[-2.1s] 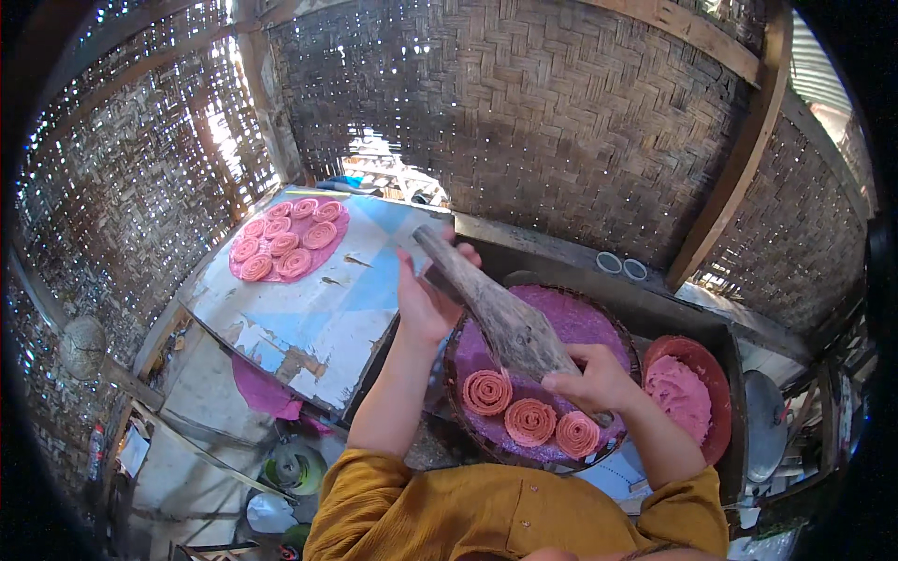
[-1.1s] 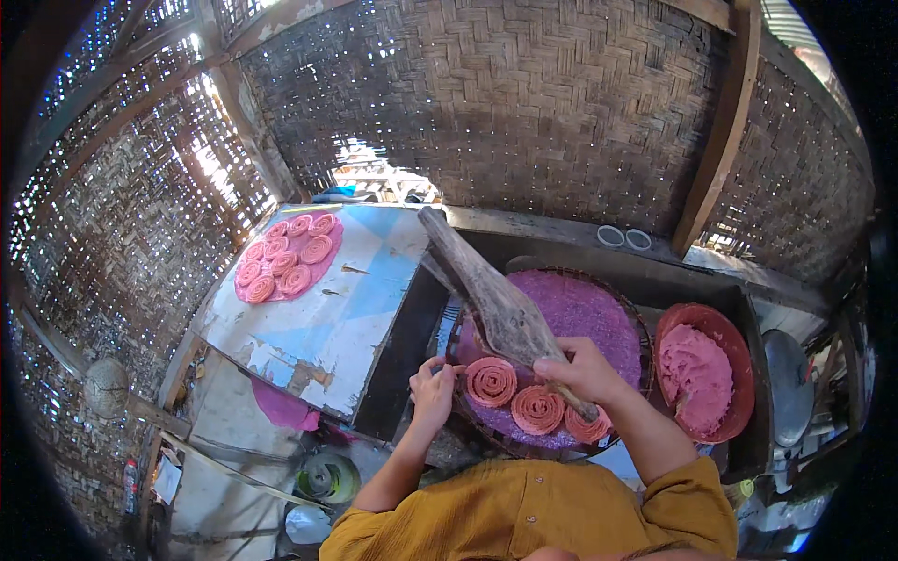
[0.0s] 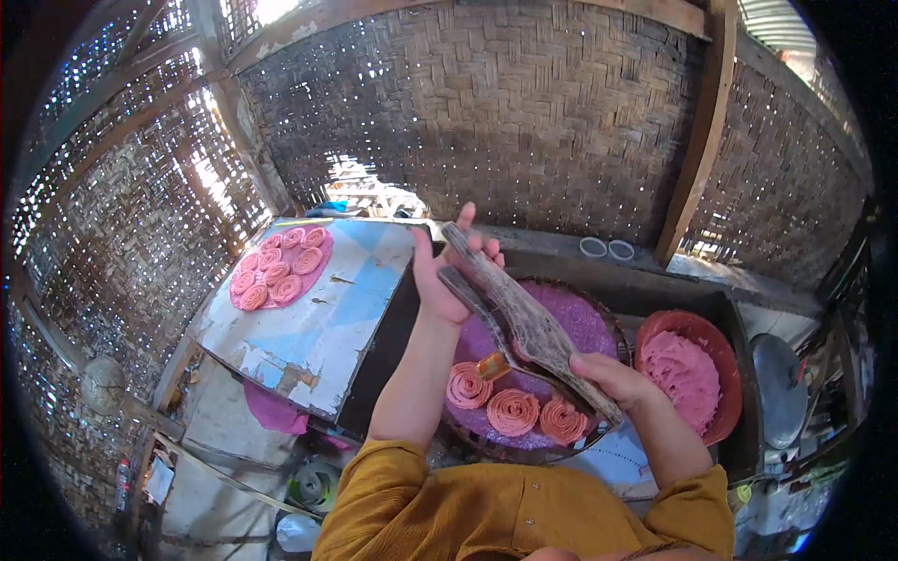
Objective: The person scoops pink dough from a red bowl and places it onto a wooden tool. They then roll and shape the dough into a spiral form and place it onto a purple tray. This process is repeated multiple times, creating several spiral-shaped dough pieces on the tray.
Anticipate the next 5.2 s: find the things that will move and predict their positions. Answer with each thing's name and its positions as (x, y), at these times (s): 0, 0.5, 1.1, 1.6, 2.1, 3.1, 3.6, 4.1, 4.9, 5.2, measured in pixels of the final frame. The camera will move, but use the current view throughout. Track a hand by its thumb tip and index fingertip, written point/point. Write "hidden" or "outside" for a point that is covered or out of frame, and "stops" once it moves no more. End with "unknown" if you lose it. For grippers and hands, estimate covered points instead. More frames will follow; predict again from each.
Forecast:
wooden press handle with white plunger: (533, 323) (556, 328) (570, 329) (573, 319) (586, 329) (578, 304) (546, 310) (536, 307) (567, 319) (586, 322)
wooden press handle with brass dough cylinder: (514, 351) (545, 348) (559, 350) hidden hidden hidden hidden (516, 321) (543, 330) (561, 331)
left hand: (416, 231)/(476, 212) (459, 265)/(497, 249) (451, 258)/(498, 237) (441, 240)/(492, 220) (459, 247)/(507, 237) (466, 204)/(511, 200) (439, 207)/(484, 206) (484, 287)/(509, 307) (489, 346)/(508, 369) (521, 355)/(527, 383)
right hand: (573, 356)/(556, 382) (584, 347)/(588, 377) (602, 356)/(617, 378) (606, 353)/(624, 373) (624, 368)/(637, 383) (605, 348)/(619, 349) (575, 352)/(590, 361) (567, 352)/(569, 364) (590, 367)/(580, 372) (607, 369)/(594, 375)

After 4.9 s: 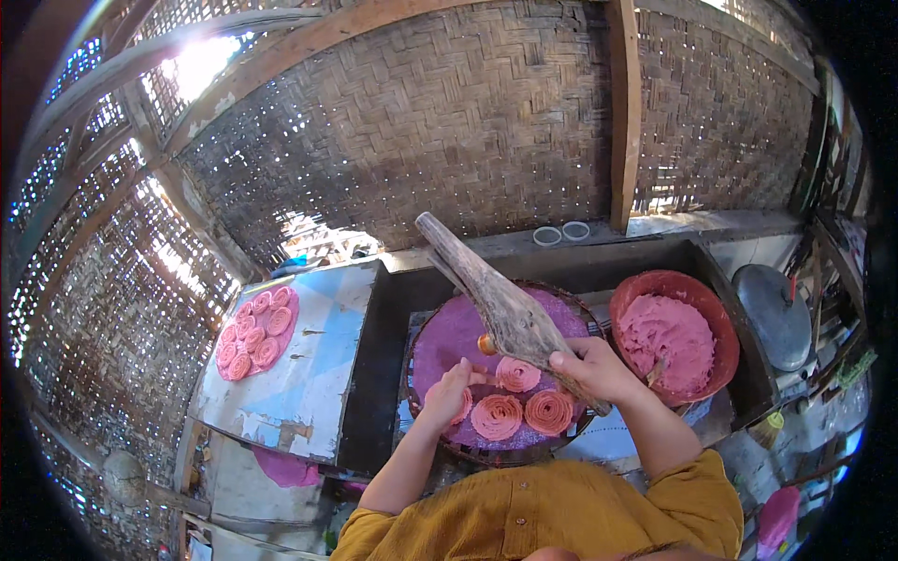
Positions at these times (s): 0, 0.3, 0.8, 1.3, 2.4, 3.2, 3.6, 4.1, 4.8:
wooden press handle with white plunger: (519, 317) (539, 315) (562, 308) (573, 304) (732, 362) (357, 382) (336, 391) (330, 409) (338, 412)
wooden press handle with brass dough cylinder: (498, 334) (516, 330) (536, 322) (546, 319) (529, 376) (279, 368) (267, 368) (256, 378) (262, 381)
metal dough knife: (655, 373) (655, 373) (655, 373) (655, 373) hidden (675, 376) (698, 355) (719, 365) (695, 374)
left hand: (459, 360)/(485, 377) (491, 361)/(507, 385) (514, 367)/(508, 370) (521, 385)/(516, 377) (533, 393)/(526, 366) (278, 396)/(283, 363) (264, 392)/(264, 364) (263, 410)/(264, 370) (262, 407)/(260, 389)
right hand: (552, 357)/(549, 363) (570, 355)/(565, 362) (591, 349)/(586, 365) (602, 347)/(595, 366) (708, 368)/(730, 302) (667, 391)/(674, 391) (701, 362)/(703, 365) (718, 363)/(719, 365) (692, 383)/(699, 380)

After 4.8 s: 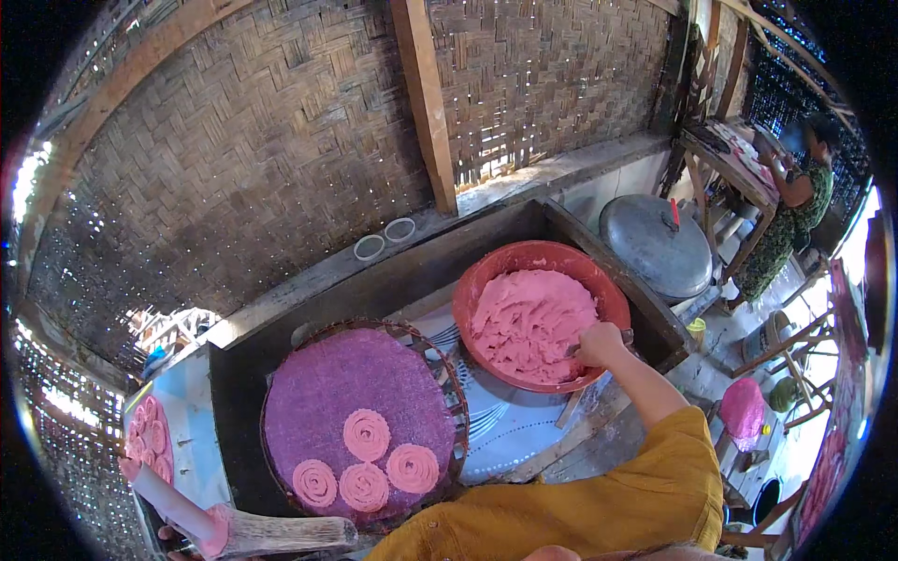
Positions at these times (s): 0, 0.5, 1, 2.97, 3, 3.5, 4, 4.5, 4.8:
wooden press handle with white plunger: (227, 532) (239, 545) (240, 557) outside outside (277, 528) (304, 541) (289, 551) (286, 546)
wooden press handle with brass dough cylinder: (157, 530) (169, 549) (171, 560) hidden hidden (290, 558) (278, 530) (257, 532) (275, 520)
metal dough knife: (581, 351) (579, 344) (587, 338) (585, 330) (592, 330) (377, 498) outside outside outside
left hand: (171, 553)/(161, 537) outside/(166, 542) outside/(177, 558) outside outside outside/(277, 521) (291, 535)/(270, 512) (264, 530)/(246, 502) (282, 529)/(265, 508)
right hand: (581, 356)/(589, 348) (585, 348)/(593, 339) (564, 337)/(571, 328) (596, 348)/(596, 330) (596, 347)/(593, 331) (409, 502)/(382, 473) outside/(260, 558) (313, 536)/(266, 543) (296, 536)/(267, 538)

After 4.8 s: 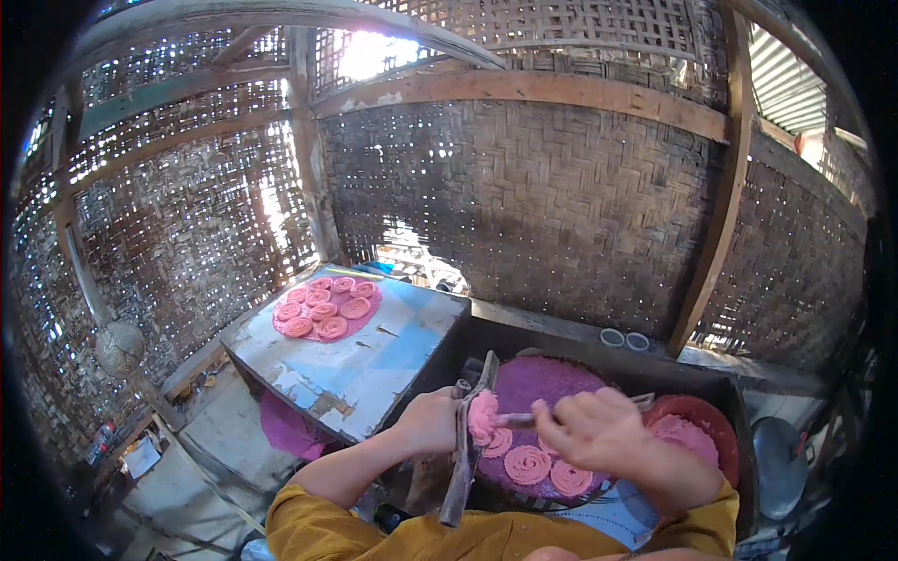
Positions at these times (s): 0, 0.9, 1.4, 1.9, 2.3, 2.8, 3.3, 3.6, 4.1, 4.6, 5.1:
wooden press handle with white plunger: (451, 450) (467, 434) (480, 414) (483, 424) (531, 424) (679, 444) (602, 412) (564, 412) (383, 430) (313, 435) (546, 419)
wooden press handle with brass dough cylinder: (471, 428) (446, 383) (456, 360) (455, 366) (427, 339) (524, 430) (544, 418) (534, 422) (389, 439) (357, 432) (506, 418)
metal dough knife: (525, 419) (558, 412) (529, 443) (536, 456) (680, 461) (683, 478) (685, 496) stops
left hand: (475, 435)/(469, 416) (467, 396)/(463, 359) (482, 375)/(488, 357) (480, 375)/(477, 348) (472, 374)/(475, 337) (540, 440)/(557, 391) (549, 438)/(563, 395) (541, 451)/(552, 413) (389, 403)/(411, 397) (358, 391)/(388, 404) (517, 438)/(517, 400)
right hand: (559, 426)/(545, 412) (566, 428)/(579, 418) (547, 449)/(559, 427) (553, 467)/(559, 448) (676, 462)/(679, 436) (695, 468)/(653, 415) (573, 488)/(617, 427) (545, 482)/(579, 426) (619, 494)/(628, 461) (550, 517)/(571, 504) (558, 503)/(535, 471)

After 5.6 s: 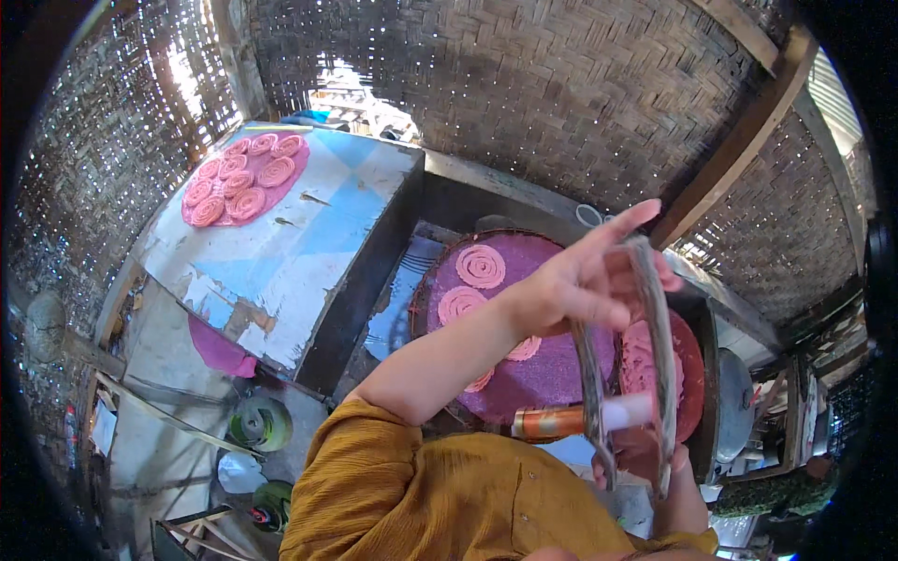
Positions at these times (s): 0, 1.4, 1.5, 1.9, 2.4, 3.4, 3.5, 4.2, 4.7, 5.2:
wooden press handle with white plunger: (662, 379) (604, 385) (612, 381) (608, 400) (621, 376) (608, 403) (611, 408) (611, 398) (629, 378) (628, 383)
wooden press handle with brass dough cylinder: (592, 400) (568, 392) (577, 387) (573, 404) (584, 379) (569, 403) (575, 408) (584, 391) (605, 369) (604, 374)
left hand: (620, 322)/(650, 209) (518, 242)/(541, 266) (520, 243)/(543, 264) (518, 264)/(541, 283) (523, 224)/(545, 249) (549, 261)/(562, 287) (564, 272)/(575, 295) (549, 362)/(551, 367) (549, 346)/(530, 351) (538, 378)/(536, 358)
right hand: (673, 445)/(596, 433) (633, 477)/(613, 443) (638, 475)/(623, 433) (631, 495)/(623, 456) (639, 477)/(635, 429) (620, 498)/(612, 457) (623, 501)/(615, 462) (610, 478)/(613, 434) (615, 458)/(617, 418) (615, 461)/(616, 422)

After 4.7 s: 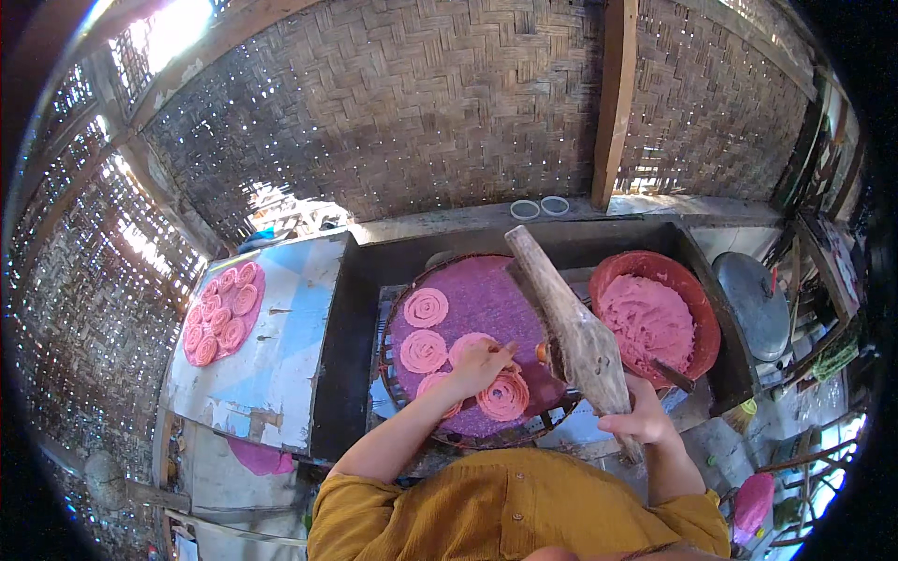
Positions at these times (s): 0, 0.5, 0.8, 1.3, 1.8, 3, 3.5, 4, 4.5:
wooden press handle with white plunger: (585, 346) (590, 351) (603, 351) (599, 355) (600, 354) (577, 308) (575, 312) (566, 308) (571, 320)
wooden press handle with brass dough cylinder: (556, 349) (561, 353) (573, 353) (569, 357) (570, 356) (561, 334) (562, 337) (553, 328) (553, 340)
left hand: (513, 348)/(505, 359) (510, 381)/(507, 364) (484, 398)/(487, 366) (477, 434)/(484, 397) (484, 439)/(488, 399) (480, 223)/(513, 205) (479, 242)/(497, 218) (456, 230)/(477, 200) (452, 236)/(475, 204)
right hand: (600, 426)/(596, 387) (605, 429)/(600, 390) (613, 432)/(608, 393) (612, 435)/(605, 396) (612, 436)/(606, 393) (614, 330)/(601, 361) (609, 334)/(611, 359) (609, 345)/(614, 357) (615, 359)/(622, 368)

